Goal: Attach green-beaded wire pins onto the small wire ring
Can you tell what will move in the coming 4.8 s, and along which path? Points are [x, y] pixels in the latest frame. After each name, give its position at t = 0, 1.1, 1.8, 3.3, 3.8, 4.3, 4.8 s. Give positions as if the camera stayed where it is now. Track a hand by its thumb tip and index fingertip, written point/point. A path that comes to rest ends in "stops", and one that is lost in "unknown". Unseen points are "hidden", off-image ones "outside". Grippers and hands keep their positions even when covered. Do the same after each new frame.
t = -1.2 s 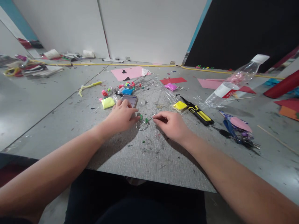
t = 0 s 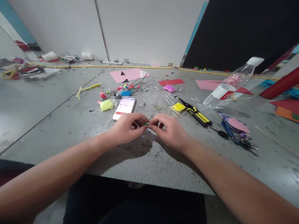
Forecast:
larger green bead piece: [147, 124] [146, 120] [144, 117] stops
left hand: [145, 127]/[148, 126] [145, 123]/[146, 121] [142, 117]/[143, 114] [147, 129]/[146, 133] [147, 129]/[146, 134] [145, 132]/[142, 135] [145, 131]/[141, 135]
right hand: [148, 126]/[150, 128] [153, 119]/[150, 118] [150, 122]/[153, 124] [150, 129]/[143, 129] [148, 129]/[146, 127] [144, 132]/[147, 131] [144, 132]/[147, 128]

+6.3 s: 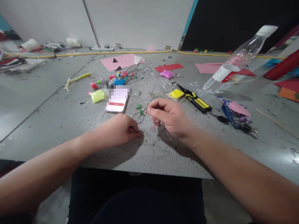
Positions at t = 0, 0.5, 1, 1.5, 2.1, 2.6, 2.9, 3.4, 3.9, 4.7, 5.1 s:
left hand: [140, 135]/[138, 137] [139, 117]/[137, 117] [141, 118]/[139, 118] [142, 120]/[142, 117] [144, 119]/[140, 117] [143, 120]/[140, 117] [143, 120]/[140, 118] [145, 120]/[140, 118] [147, 123]/[139, 118] [142, 121]/[143, 115] [142, 120]/[144, 116]
right hand: [145, 111]/[148, 114] [151, 107]/[148, 115] [151, 115]/[144, 121] [151, 115]/[147, 122] [144, 116]/[142, 130] [144, 115]/[140, 130] [143, 115]/[145, 131] [143, 114]/[146, 132] [143, 114]/[146, 132] [142, 114]/[144, 133] [141, 115]/[141, 131]

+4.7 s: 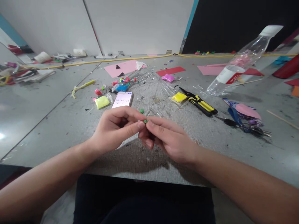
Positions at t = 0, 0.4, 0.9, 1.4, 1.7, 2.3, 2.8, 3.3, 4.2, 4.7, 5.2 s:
small green bead: [145, 121] [145, 122] [145, 123] [145, 125] [144, 126] [139, 120] [139, 120] [143, 130] [148, 145] stops
left hand: [145, 128]/[146, 122] [145, 127]/[146, 123] [143, 126]/[149, 123] [144, 132]/[152, 126] [144, 130]/[149, 128] [142, 127]/[140, 120] [142, 127]/[138, 121] [148, 143]/[153, 145] [139, 114]/[143, 114] [147, 112]/[151, 113] [149, 117]/[152, 116]
right hand: [144, 121]/[147, 139] [143, 121]/[144, 138] [144, 124]/[142, 138] [142, 129]/[136, 134] [143, 130]/[136, 135] [147, 121]/[144, 122] [148, 116]/[146, 125] [156, 100]/[159, 105] [153, 108]/[157, 109] [149, 112]/[151, 114] [150, 113]/[150, 116]

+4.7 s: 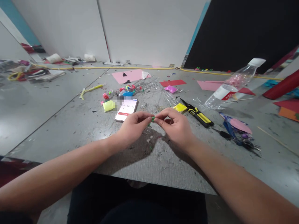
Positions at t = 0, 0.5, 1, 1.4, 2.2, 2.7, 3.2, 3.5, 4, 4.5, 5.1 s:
larger green bead piece: [153, 118] [154, 120] [150, 124] [151, 122] [150, 122] [149, 124] [148, 125] [150, 122] stops
left hand: [152, 119]/[155, 119] [153, 123]/[156, 122] [150, 122]/[153, 122] [149, 123]/[156, 122] [149, 123]/[152, 125] [152, 125]/[150, 127] [148, 126]/[148, 125] [150, 125]/[154, 121] [150, 124]/[152, 116] [154, 127]/[154, 125] [144, 118]/[144, 119]
right hand: [154, 118]/[156, 120] [155, 120]/[154, 122] [152, 129]/[146, 122] [150, 124]/[150, 125] [150, 126]/[152, 130] [153, 125]/[152, 130] [151, 125]/[150, 126] [153, 124]/[153, 125] [153, 125]/[150, 124] [153, 126]/[154, 129] [156, 116]/[160, 119]

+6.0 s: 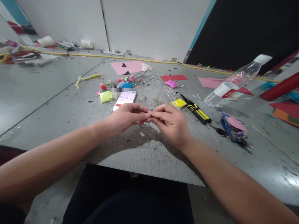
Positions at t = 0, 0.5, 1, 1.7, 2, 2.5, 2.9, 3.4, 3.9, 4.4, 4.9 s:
larger green bead piece: [150, 112] [152, 112] [148, 114] [146, 116] [145, 116] [144, 118] hidden hidden hidden hidden hidden
left hand: [151, 116]/[150, 114] [150, 115]/[150, 113] [148, 118]/[146, 115] [148, 121]/[149, 121] [148, 120]/[148, 119] [148, 121]/[148, 120] [148, 119]/[148, 118] [143, 115]/[143, 113] [141, 113]/[143, 111] [143, 114]/[142, 113] [143, 114]/[143, 114]
right hand: [149, 118]/[146, 116] [158, 109]/[158, 116] [152, 113]/[154, 114] [150, 117]/[147, 117] [161, 106]/[161, 110] [148, 116]/[149, 118] [154, 110]/[155, 114] [151, 112]/[156, 113] [153, 111]/[152, 110] [154, 109]/[154, 112] [152, 110]/[156, 115]

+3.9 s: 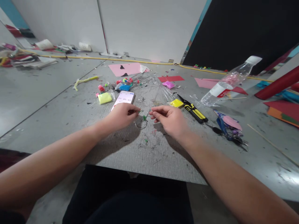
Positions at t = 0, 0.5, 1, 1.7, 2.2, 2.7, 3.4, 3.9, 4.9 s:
left hand: [138, 114]/[140, 112] [141, 115]/[140, 114] [140, 115]/[140, 115] [140, 115]/[139, 114] [143, 114]/[144, 116] [145, 120]/[145, 123] [149, 118]/[147, 121] [148, 118]/[146, 122] [137, 101]/[131, 105]
right hand: [150, 112]/[150, 111] [151, 110]/[151, 113] [149, 110]/[154, 116] [151, 112]/[151, 115] [149, 117]/[150, 116] [149, 121]/[144, 120] [148, 119]/[146, 119] [150, 119]/[147, 120] [139, 116]/[139, 119]

